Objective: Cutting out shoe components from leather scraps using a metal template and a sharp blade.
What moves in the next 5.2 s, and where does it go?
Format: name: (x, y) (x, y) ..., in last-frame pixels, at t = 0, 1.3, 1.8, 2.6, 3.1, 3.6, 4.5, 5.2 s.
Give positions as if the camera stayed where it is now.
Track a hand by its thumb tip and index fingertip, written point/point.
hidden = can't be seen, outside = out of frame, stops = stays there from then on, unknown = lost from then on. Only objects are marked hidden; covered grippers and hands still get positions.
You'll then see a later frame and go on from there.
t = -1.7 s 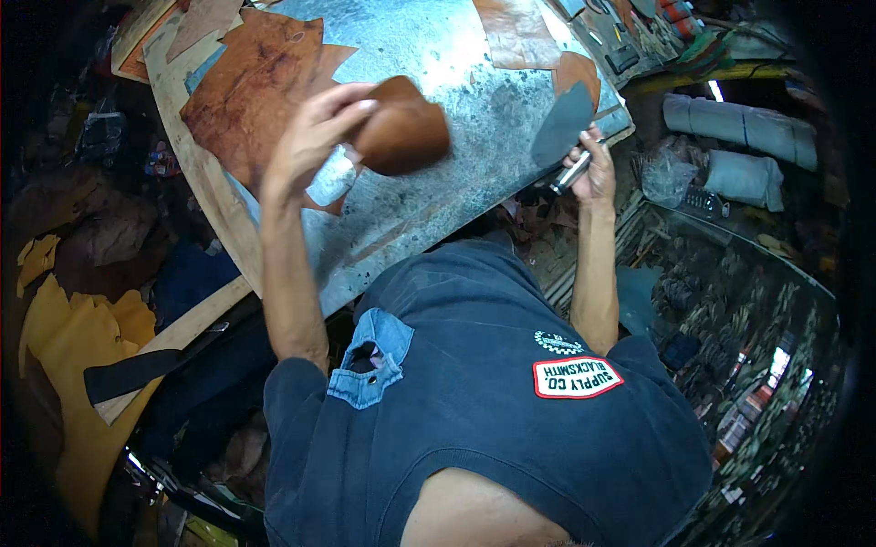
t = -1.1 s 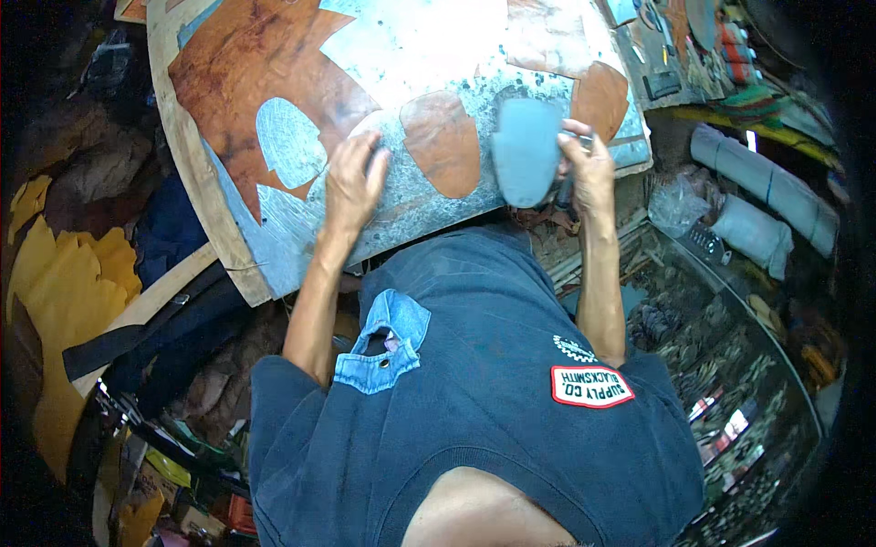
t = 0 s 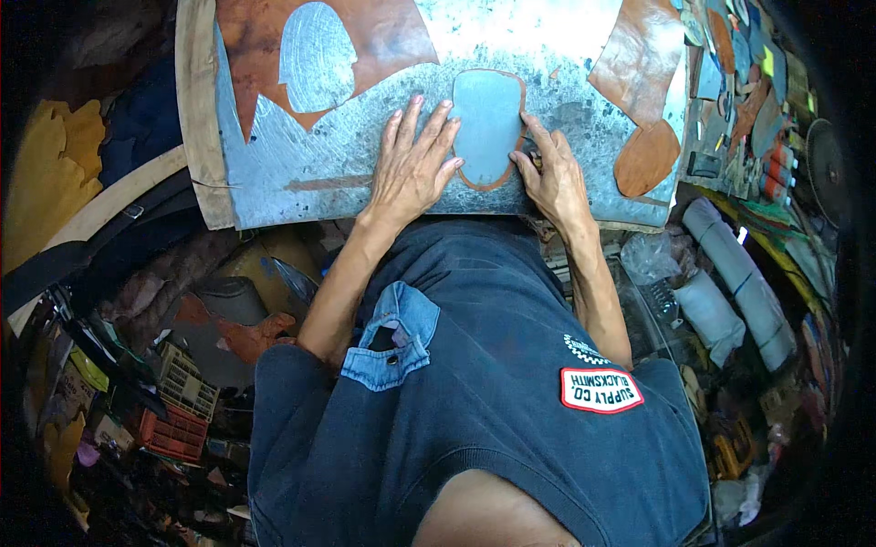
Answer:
leather cutting knife: (531, 152) (537, 148) (538, 144) (523, 82) (479, 68) (476, 68) (477, 66) (501, 72)
left hand: (459, 162)/(454, 123) (462, 164)/(451, 119) (461, 165)/(450, 108) (463, 153)/(479, 109) (466, 154)/(482, 106) unknown
right hand: (518, 155)/(526, 114) (519, 151)/(529, 111) (520, 151)/(529, 112) (536, 98)/(521, 67) (490, 68)/(473, 57) (487, 66)/(471, 58) (489, 63)/(473, 56) (519, 76)/(505, 66)

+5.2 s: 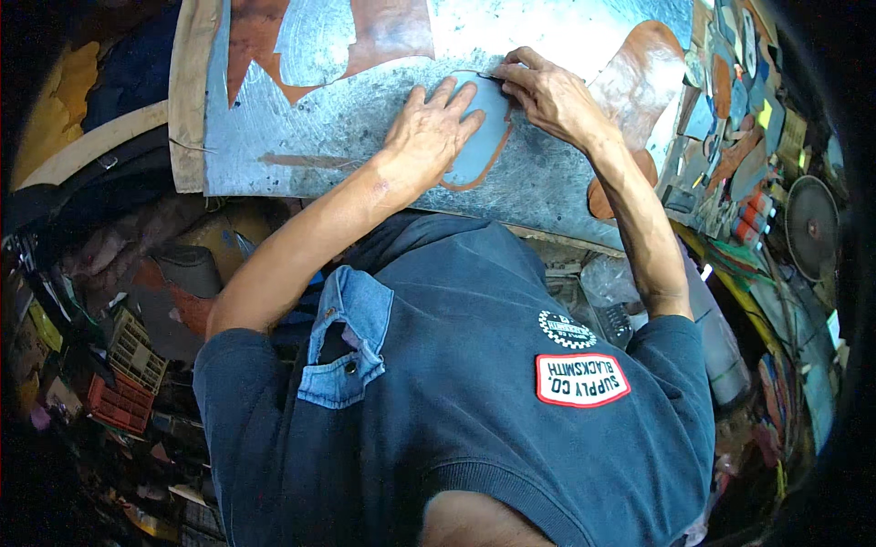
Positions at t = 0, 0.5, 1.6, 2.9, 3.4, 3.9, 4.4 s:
leather cutting knife: (495, 78) (510, 87) (513, 110) (502, 133) (503, 134) (516, 129) (537, 123)
left hand: (444, 155)/(480, 110) (442, 157)/(479, 111) (436, 154)/(487, 107) (442, 150)/(494, 115) (444, 151)/(497, 117) (450, 136)/(490, 118) (442, 146)/(488, 117)
right hand: (513, 84)/(500, 73) (521, 97)/(518, 83) (522, 117)/(519, 109) (503, 144)/(508, 136) (505, 146)/(509, 138) (528, 138)/(522, 124) (536, 131)/(538, 118)

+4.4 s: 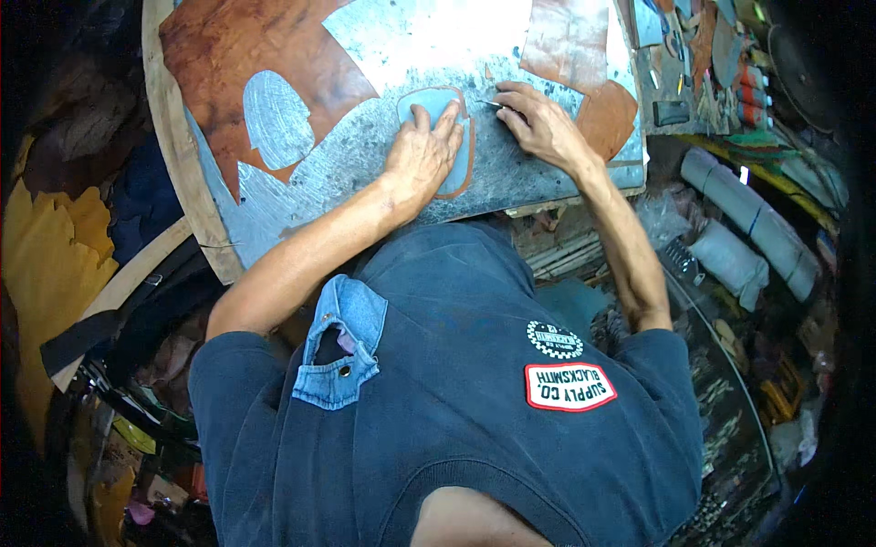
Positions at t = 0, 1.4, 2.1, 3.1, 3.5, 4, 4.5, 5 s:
grey metal shoe template: (445, 133) (453, 147) (458, 125) (458, 143) stops
leather cutting knife: (495, 104) (470, 222) (415, 148) (436, 186) (446, 193) (459, 194) (464, 187) (472, 181)
left hand: (427, 162)/(453, 119) (435, 117)/(453, 107) (430, 110)/(429, 102) (430, 144)/(446, 116) (434, 158)/(441, 119) (431, 156)/(442, 117) (438, 154)/(448, 120) (441, 162)/(446, 120)
right hand: (498, 112)/(495, 99) (466, 230)/(473, 206) (419, 161)/(420, 141) (443, 196)/(441, 178) (452, 200)/(448, 181) (470, 202)/(460, 187) (484, 192)/(467, 177) (494, 185)/(470, 175)

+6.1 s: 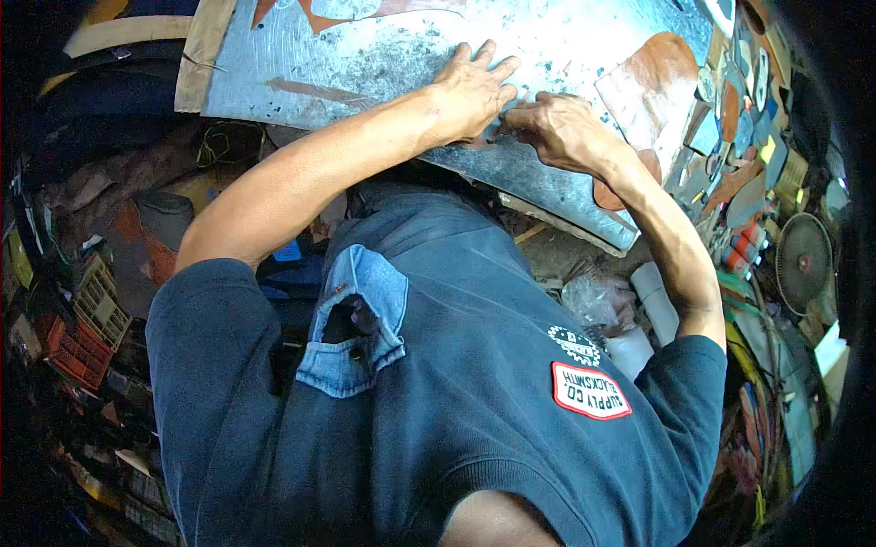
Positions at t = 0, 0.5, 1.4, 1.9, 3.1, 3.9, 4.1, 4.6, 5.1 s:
grey metal shoe template: (490, 120) (495, 116) (488, 107) (495, 109) (499, 97) (488, 77) (495, 88) (631, 178) (632, 180)
notched brown leather piece: (480, 141) (480, 141) (480, 141) (480, 141) (497, 107) (476, 78) (484, 88) (614, 173) (604, 167)
leather cutting knife: (506, 129) (539, 132) (511, 133) (477, 161) (464, 160) (501, 115) (519, 131) (631, 227) (609, 224)
left hand: (470, 118)/(501, 92) (477, 119)/(523, 93) (480, 121)/(515, 93) (484, 126)/(514, 90) (527, 61)/(537, 65) (431, 120)/(459, 84) (433, 119)/(459, 85) (440, 120)/(466, 86) (596, 189)/(615, 160)
right hand: (541, 135)/(508, 123) (537, 139)/(546, 126) (506, 139)/(518, 131) (473, 165)/(482, 160) (460, 172)/(473, 172) (489, 123)/(512, 122) (507, 114)/(519, 122) (630, 201)/(627, 204) (626, 203)/(623, 204)

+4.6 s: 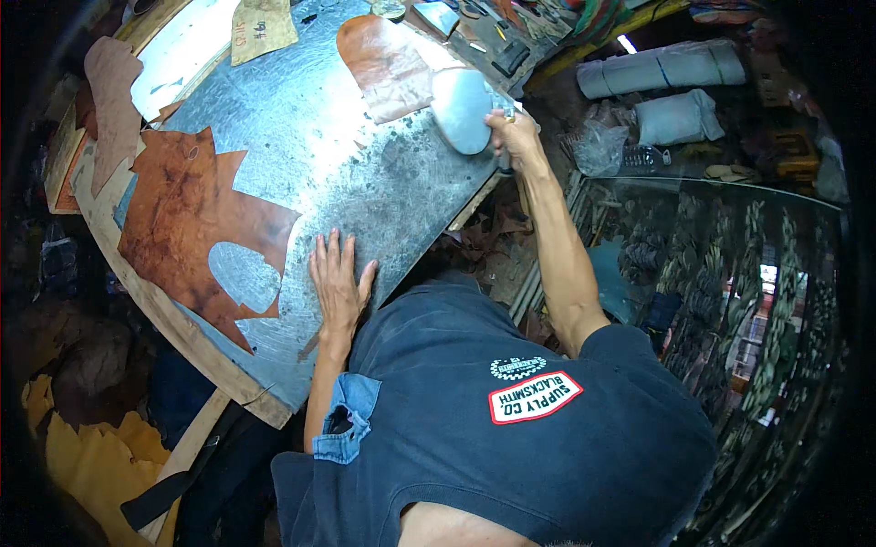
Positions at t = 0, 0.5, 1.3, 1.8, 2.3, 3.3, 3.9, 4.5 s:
grey metal shoe template: (463, 109) (467, 106) (436, 111) (425, 124) (426, 119) (423, 140) (409, 147) (411, 160)
notched brown leather piece: (463, 112) (468, 108) (447, 97) (430, 113) (430, 108) (426, 130) (415, 133) (417, 146)
oval brown leather piece: (465, 115) (465, 115) (450, 92) (431, 110) (431, 104) (426, 126) (418, 128) (420, 140)
leather cutting knife: (508, 120) (502, 139) (508, 158) (463, 133) (457, 133) (464, 139) stops
left hand: (374, 261)/(352, 235) (468, 143)/(446, 117) (420, 127)/(417, 90) (419, 140)/(414, 99) (421, 133)/(415, 100) (397, 122)/(390, 125) (350, 109)/(379, 129) (339, 99)/(382, 126)
right hand: (483, 117)/(486, 117) (485, 119)/(489, 117) (490, 137)/(479, 128) (449, 140)/(435, 104) (448, 137)/(439, 97) (464, 144)/(450, 113) (460, 161)/(451, 143) (436, 155)/(420, 153)

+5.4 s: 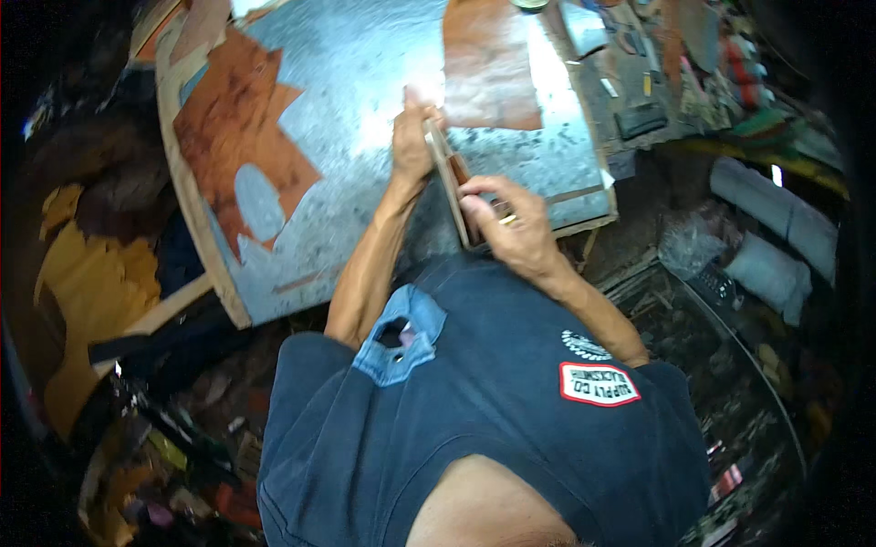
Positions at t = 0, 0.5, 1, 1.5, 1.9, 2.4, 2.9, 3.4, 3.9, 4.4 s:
grey metal shoe template: (446, 185) (457, 172) (475, 158) (487, 157) (585, 14) outside stops
notched brown leather piece: (450, 182) (462, 166) (477, 154) (491, 151) (587, 2) hidden hidden hidden hidden hidden
oval brown leather piece: (460, 175) (463, 163) (510, 98) (556, 38) outside hidden hidden hidden hidden hidden
leather cutting knife: (506, 216) (523, 184) (535, 161) (562, 170) (593, 88) (610, 30) (620, 27) (653, 37) hidden hidden
left hand: (403, 94)/(430, 137) (419, 132)/(431, 150) (452, 139)/(451, 125) (454, 140)/(456, 130) (446, 133)/(446, 125) (455, 143)/(446, 132) (449, 143)/(444, 134) (461, 131)/(457, 119) (487, 90)/(471, 68) (489, 94)/(474, 71)
right hand: (459, 211)/(462, 186) (494, 196)/(488, 166) (511, 164)/(512, 147) (537, 168)/(531, 157) (635, 34)/(632, 15) (604, 3)/(603, 4) (610, 2)/(608, 7) (638, 29)/(638, 34) outside outside

